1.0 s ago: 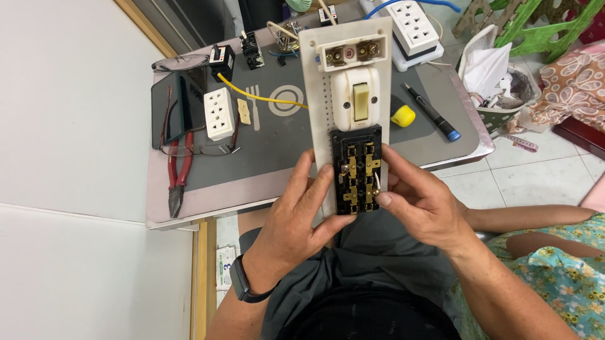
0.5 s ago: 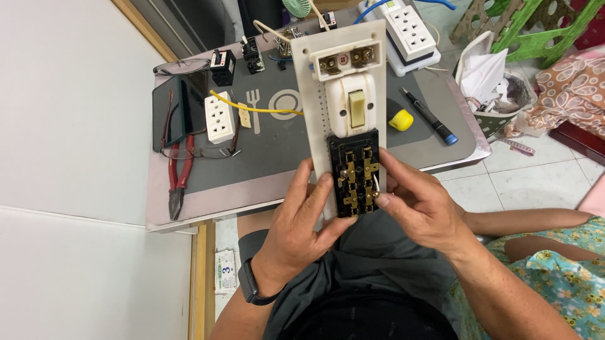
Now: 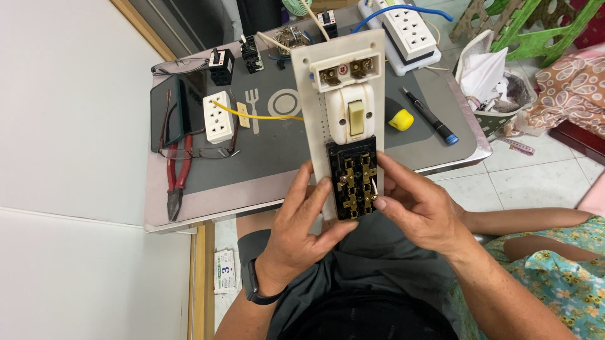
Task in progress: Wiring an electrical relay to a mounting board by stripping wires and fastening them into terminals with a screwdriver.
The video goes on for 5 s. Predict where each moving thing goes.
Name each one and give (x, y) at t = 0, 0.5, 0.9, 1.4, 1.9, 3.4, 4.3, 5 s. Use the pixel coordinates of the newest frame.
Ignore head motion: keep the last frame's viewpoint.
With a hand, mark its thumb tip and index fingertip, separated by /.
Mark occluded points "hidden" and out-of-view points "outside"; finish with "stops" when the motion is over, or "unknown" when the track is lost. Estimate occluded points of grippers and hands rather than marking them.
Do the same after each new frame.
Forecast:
white mounting board with switch, fuse holder and black socket: (343, 125) (347, 122) (371, 98) (377, 67) (381, 32) (396, 23) (393, 19) (367, 29)
left hand: (352, 222)/(329, 181) (351, 217)/(333, 166) (380, 184)/(346, 129) (393, 127)/(353, 98) (395, 98)/(352, 87) (394, 98)/(354, 100) (397, 98)/(354, 102) (364, 114)/(326, 91)
right hand: (379, 206)/(378, 156) (382, 205)/(381, 147) (388, 183)/(409, 120) (393, 142)/(394, 88) (403, 85)/(403, 52) (412, 78)/(412, 41) (405, 80)/(411, 39) (404, 82)/(406, 45)

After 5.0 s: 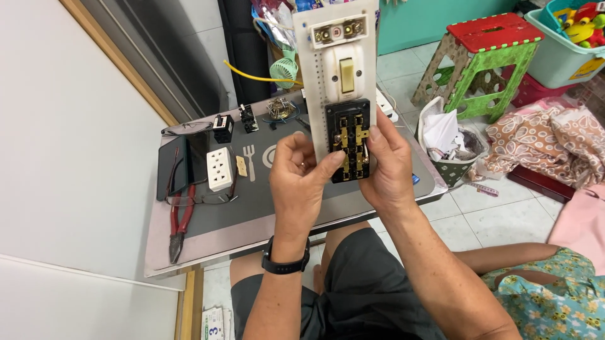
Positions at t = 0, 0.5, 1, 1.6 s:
white mounting board with switch, fuse holder and black socket: (340, 93) (339, 99) (344, 102) (350, 102)
left hand: (344, 157)/(311, 140) (345, 160)/(325, 131) (341, 160)/(329, 136) (341, 159)/(332, 134)
right hand: (373, 130)/(372, 103) (371, 132)/(372, 105) (377, 139)/(377, 111) (379, 140)/(381, 114)

